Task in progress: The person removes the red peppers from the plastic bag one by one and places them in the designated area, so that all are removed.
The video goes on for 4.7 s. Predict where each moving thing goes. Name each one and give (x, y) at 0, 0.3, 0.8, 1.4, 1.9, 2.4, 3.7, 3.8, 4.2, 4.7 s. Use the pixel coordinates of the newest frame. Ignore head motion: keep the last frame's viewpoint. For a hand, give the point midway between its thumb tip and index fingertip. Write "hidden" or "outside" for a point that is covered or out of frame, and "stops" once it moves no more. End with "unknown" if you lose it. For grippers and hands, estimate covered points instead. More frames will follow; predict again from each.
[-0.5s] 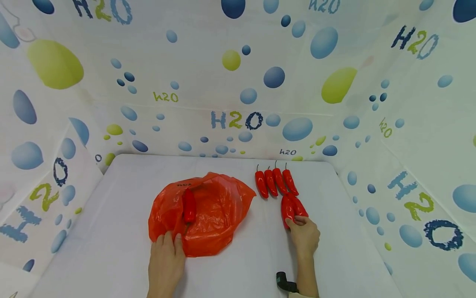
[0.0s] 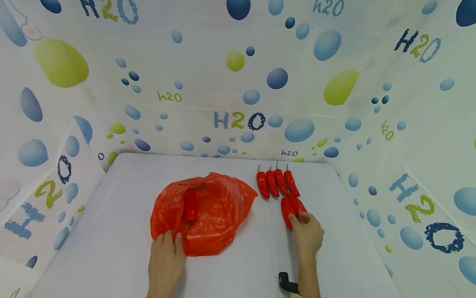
right hand: (290, 214) (288, 203) (263, 193) (227, 197) (206, 204) (194, 205) (187, 216) (188, 216) (192, 212) (195, 205)

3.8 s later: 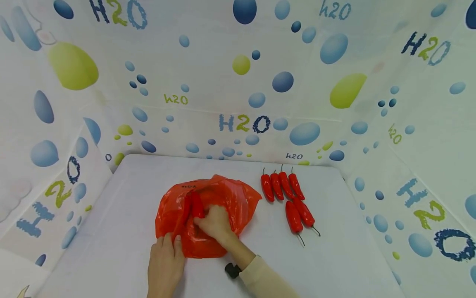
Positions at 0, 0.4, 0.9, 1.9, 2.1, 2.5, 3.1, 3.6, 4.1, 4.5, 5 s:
red chili pepper: (197, 207) (200, 204) (202, 202) (211, 202) (213, 202) (217, 201) (228, 199) (241, 197) (259, 196) (268, 198) (277, 201)
right hand: (192, 218) (196, 213) (200, 207) (208, 209) (211, 209) (215, 210) (225, 208) (239, 206) (256, 205) (265, 207) (274, 211)

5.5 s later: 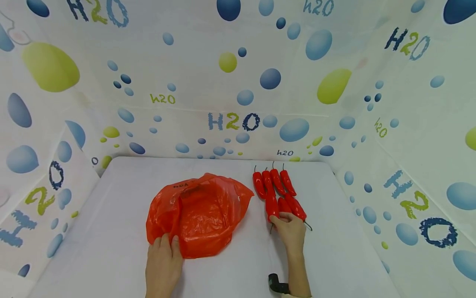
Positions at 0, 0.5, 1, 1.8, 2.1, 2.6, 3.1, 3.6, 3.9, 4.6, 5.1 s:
red chili pepper: (271, 204) (275, 210) (280, 212) stops
right hand: (269, 215) (273, 218) (279, 220) (262, 204) (243, 203) (216, 204) (193, 209) (185, 214) (178, 218) (173, 218) (170, 224)

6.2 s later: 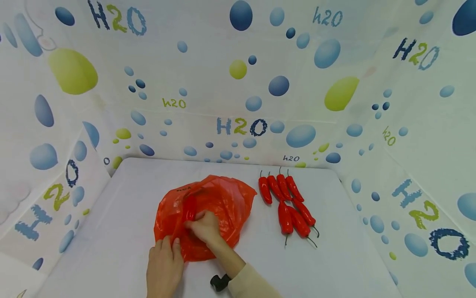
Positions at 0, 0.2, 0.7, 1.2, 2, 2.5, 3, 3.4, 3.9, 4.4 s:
red chili pepper: (189, 209) (192, 208) (198, 204) (205, 198) (224, 189) (241, 187) (259, 191) (268, 197) (271, 211) (273, 215)
right hand: (185, 221) (188, 218) (193, 211) (200, 206) (218, 198) (235, 196) (254, 199) (264, 202) (267, 217) (268, 221)

